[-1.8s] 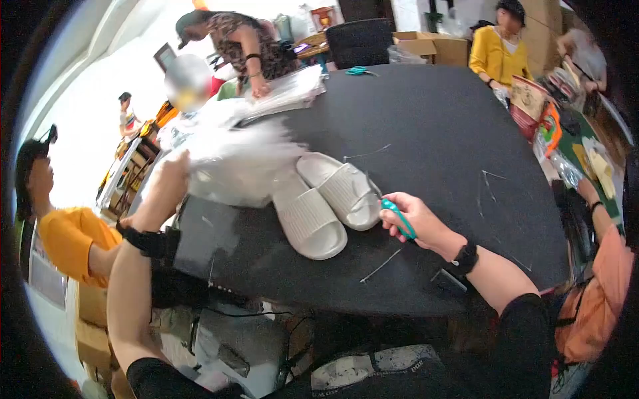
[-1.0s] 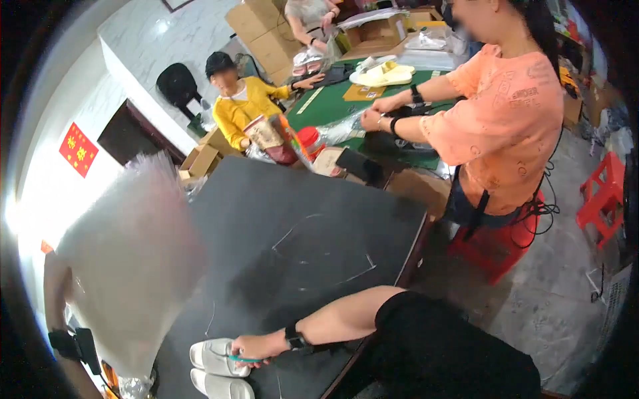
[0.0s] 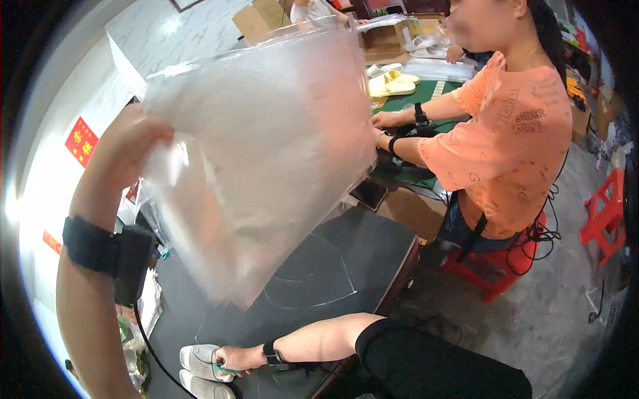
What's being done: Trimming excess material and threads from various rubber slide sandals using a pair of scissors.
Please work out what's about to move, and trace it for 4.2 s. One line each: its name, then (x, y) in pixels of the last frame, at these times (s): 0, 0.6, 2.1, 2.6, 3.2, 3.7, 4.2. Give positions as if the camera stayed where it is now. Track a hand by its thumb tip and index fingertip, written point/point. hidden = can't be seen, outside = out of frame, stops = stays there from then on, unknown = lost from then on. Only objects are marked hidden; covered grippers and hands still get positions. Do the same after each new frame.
stack of clear plastic bags: (260, 155) (298, 146) (137, 323) hidden hidden hidden hidden
teal-handled scissors: (220, 368) (219, 369) (230, 355) (233, 358) (232, 353) (229, 355) (228, 363)
left hand: (165, 136)/(170, 126) (235, 123)/(242, 114) unknown
right hand: (220, 372)/(222, 372) (224, 370)/(223, 372) (227, 364)/(229, 359) (228, 364)/(232, 360) (227, 358)/(230, 352) (228, 360)/(229, 354) (225, 371)/(226, 364)

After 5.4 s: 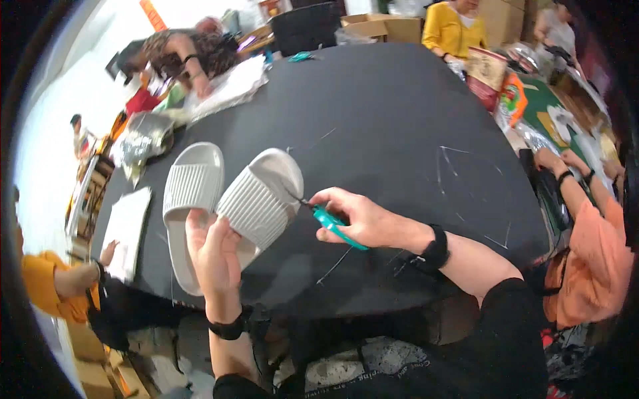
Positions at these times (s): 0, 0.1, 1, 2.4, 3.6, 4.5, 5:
teal-handled scissors: (324, 215) (320, 221) (323, 223) (326, 188) (440, 146) (508, 174) (491, 185)
white slide sandal: (256, 207) (246, 211) (270, 224) (303, 249) (362, 210) (286, 184) (328, 234)
white slide sandal: (191, 204) (181, 215) (201, 209) (262, 192) (380, 145) (423, 152) (409, 196)
left hand: (221, 220)/(206, 201) (215, 227)/(199, 208) (241, 244)/(217, 216) (261, 244)/(247, 219) (365, 169)/(362, 156) (276, 214)/(291, 197) (288, 221)/(297, 210)
right hand: (319, 238)/(314, 206) (316, 245)/(310, 210) (318, 239)/(314, 212) (317, 201)/(321, 176) (431, 156)/(427, 137) (497, 179)/(497, 155) (483, 197)/(479, 174)

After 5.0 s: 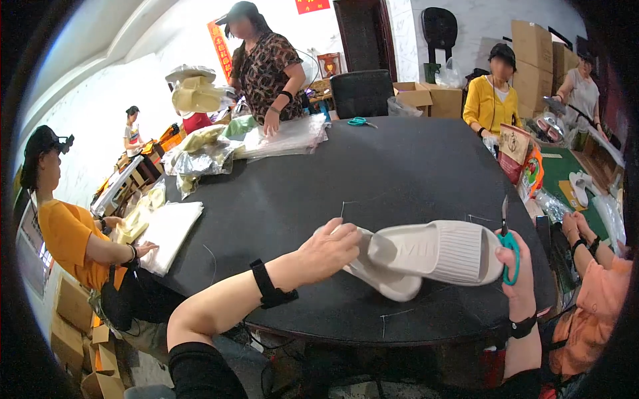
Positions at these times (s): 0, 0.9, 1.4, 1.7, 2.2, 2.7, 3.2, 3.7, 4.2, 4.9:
teal-handled scissors: (507, 242) (482, 275) (502, 258) (540, 262) (443, 211) (387, 220) (374, 233) (373, 236) (379, 233) (404, 231)
white slide sandal: (374, 271) (365, 255) (411, 237) (454, 234) stops
white slide sandal: (441, 252) (421, 271) (449, 248) (480, 259) (561, 254) stops
left hand: (343, 256)/(353, 249) (341, 252)/(338, 231) (385, 245)/(385, 225) (428, 251)/(434, 224) (460, 318)/(464, 290) (445, 320)/(437, 301) (429, 313)/(423, 300) (425, 310)/(418, 293) (425, 320)/(414, 294) (431, 334)/(427, 294)
right hand: (500, 251)/(499, 234) (471, 280)/(477, 265) (494, 255)/(500, 244) (533, 254)/(539, 239) (436, 213)/(445, 200) (381, 229)/(394, 214) (381, 240)/(386, 233) (372, 245)/(380, 232) (371, 234)/(370, 236) (399, 218)/(396, 225)

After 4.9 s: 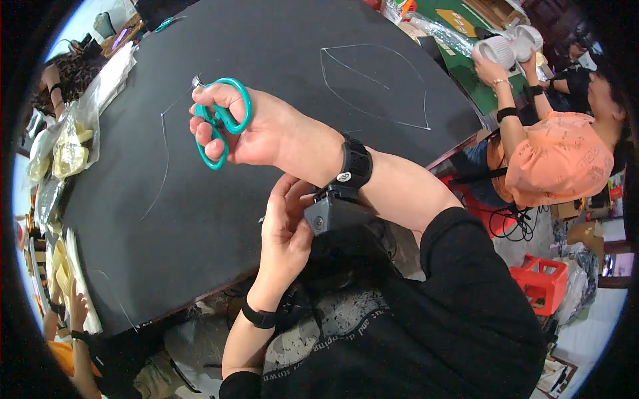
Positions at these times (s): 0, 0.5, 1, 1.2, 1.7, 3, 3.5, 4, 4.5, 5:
teal-handled scissors: (213, 108) (224, 102) (201, 115) (187, 136) (195, 147) (180, 126) (159, 204) (167, 212) (175, 222) (178, 172)
thin clear plastic thread: hidden hidden hidden hidden hidden hidden hidden hidden (103, 188) (113, 158)
left hand: (329, 219)/(295, 169) (338, 206)/(320, 170) (328, 208)/(311, 188) (330, 209)/(312, 190) (322, 211)/(313, 189) (183, 165)/(188, 151) (108, 144)/(105, 144) (113, 134)/(114, 130) (119, 114)/(120, 106) (119, 165)/(121, 162)
right hand: (195, 96)/(200, 107) (209, 74)/(214, 85) (184, 133)/(196, 112) (182, 165)/(192, 125) (197, 173)/(200, 138) (169, 150)/(169, 123) (162, 229)/(145, 196) (178, 240)/(149, 198) (179, 253)/(156, 208) (169, 195)/(170, 168)

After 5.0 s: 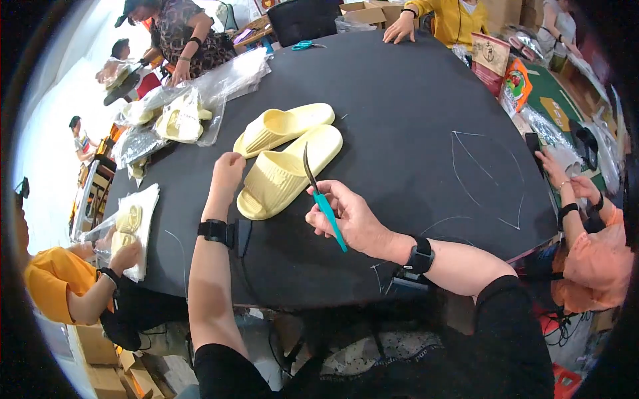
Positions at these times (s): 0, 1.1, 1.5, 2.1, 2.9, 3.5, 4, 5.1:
teal-handled scissors: (321, 199) (346, 190) (363, 249) (354, 248) (357, 246) (358, 243) (362, 249) (362, 242)
yellow slide sandal: (283, 128) (307, 175) stops
yellow slide sandal: (288, 172) (365, 160) (359, 181) stops
thin clear plastic thread: (238, 152) (329, 233) (312, 235) (312, 235) (311, 235) (275, 259) (201, 264) hidden
left hand: (240, 160)/(241, 158) (327, 239)/(323, 233) (303, 237)/(307, 236) (304, 242)/(307, 241) (301, 242)/(305, 241) (249, 264)/(249, 262) (195, 271)/(198, 271) (234, 324)/(232, 321)
right hand: (309, 217)/(311, 192) (340, 199)/(330, 198) (366, 262)/(350, 260) (355, 253)/(349, 265) (358, 251)/(352, 262) (360, 249)/(351, 256) (367, 258)/(351, 261) (367, 250)/(354, 251)

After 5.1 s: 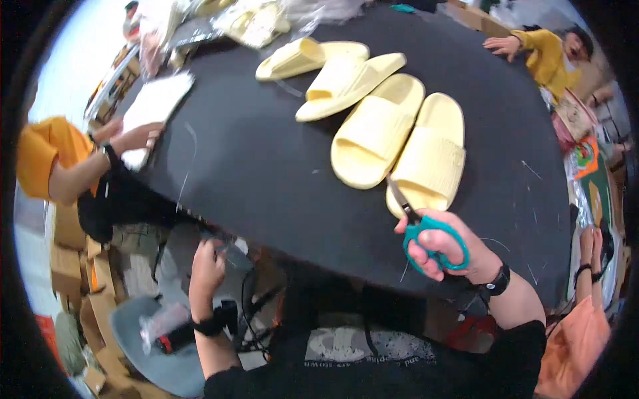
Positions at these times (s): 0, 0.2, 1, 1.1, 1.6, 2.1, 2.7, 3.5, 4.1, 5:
teal-handled scissors: (417, 224) (418, 227) (444, 205) (457, 191) (474, 169) (499, 160) (485, 165) (477, 164) (464, 166) (470, 168)
yellow slide sandal: (377, 130) (377, 130) (377, 130) (377, 130) (377, 130) (377, 130) (377, 130) (287, 95) (276, 116) (276, 102)
yellow slide sandal: (429, 160) (429, 160) (429, 160) (429, 160) (421, 159) (429, 72) (426, 95) (386, 143) (383, 144) (385, 154)
left hand: (219, 252)/(218, 247) (204, 236)/(203, 226) (395, 141)/(401, 106) (399, 144)/(404, 112) (411, 165)/(402, 139) (409, 77)/(396, 70) (404, 139)/(403, 117) (282, 122)/(302, 111) (254, 81)/(234, 49) (218, 102)/(225, 91)
right hand: (421, 236)/(402, 230) (421, 239)/(401, 235) (446, 218)/(417, 209) (461, 205)/(431, 194) (474, 178)/(455, 169) (497, 159)/(482, 145) (477, 169)/(471, 149) (468, 178)/(460, 153) (454, 177)/(446, 157) (461, 185)/(453, 159)

